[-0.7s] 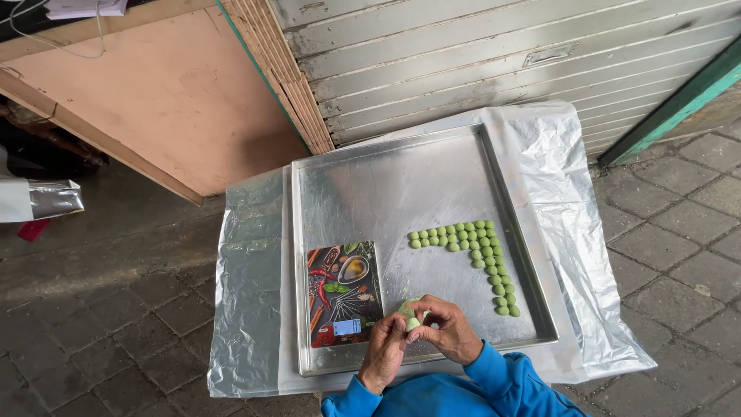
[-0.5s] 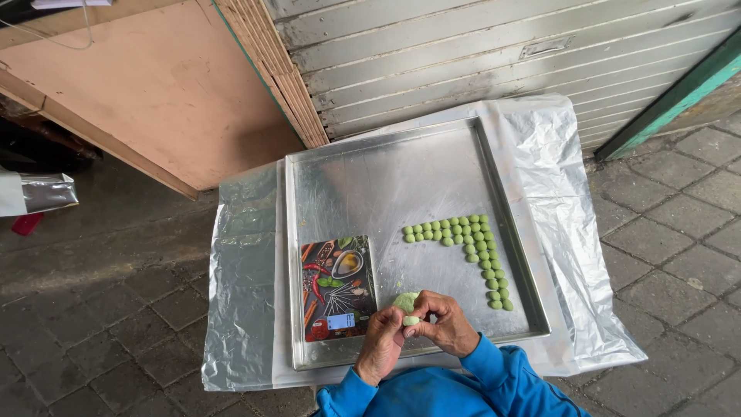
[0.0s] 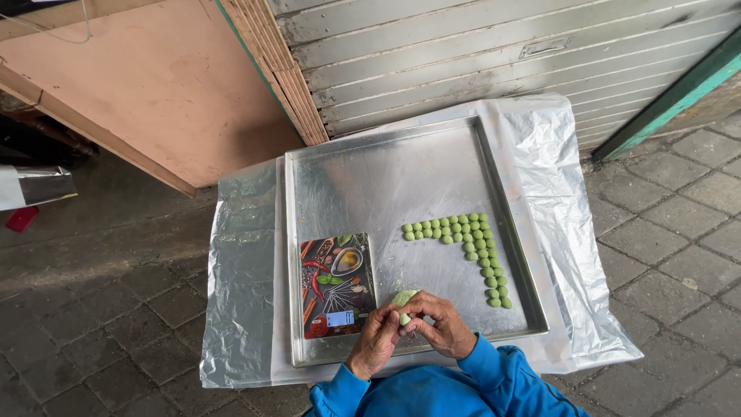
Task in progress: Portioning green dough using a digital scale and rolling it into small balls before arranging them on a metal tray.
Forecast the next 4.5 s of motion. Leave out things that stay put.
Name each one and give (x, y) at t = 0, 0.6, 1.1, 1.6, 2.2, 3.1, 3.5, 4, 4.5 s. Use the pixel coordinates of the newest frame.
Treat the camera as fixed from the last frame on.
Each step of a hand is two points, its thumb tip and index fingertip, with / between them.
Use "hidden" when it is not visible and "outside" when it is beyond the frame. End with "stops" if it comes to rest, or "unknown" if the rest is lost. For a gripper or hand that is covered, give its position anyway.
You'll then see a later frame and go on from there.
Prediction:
small piece of green dough: (404, 319) (397, 314) (395, 312) (400, 312) (408, 319) (402, 324) (390, 327) (387, 322) (390, 309)
left hand: (395, 313)/(407, 326) (387, 315)/(399, 326) (392, 317)/(396, 306) (398, 317)/(406, 306) (398, 318)/(407, 333) (390, 317)/(400, 333) (383, 320)/(395, 331) (379, 318)/(393, 321) (378, 306)/(396, 305)
right hand: (407, 325)/(397, 313) (396, 318)/(387, 312) (400, 309)/(397, 304) (401, 318)/(395, 322) (404, 334)/(405, 315) (399, 335)/(398, 325) (396, 329)/(384, 316) (390, 317)/(387, 315) (388, 314)/(394, 316)

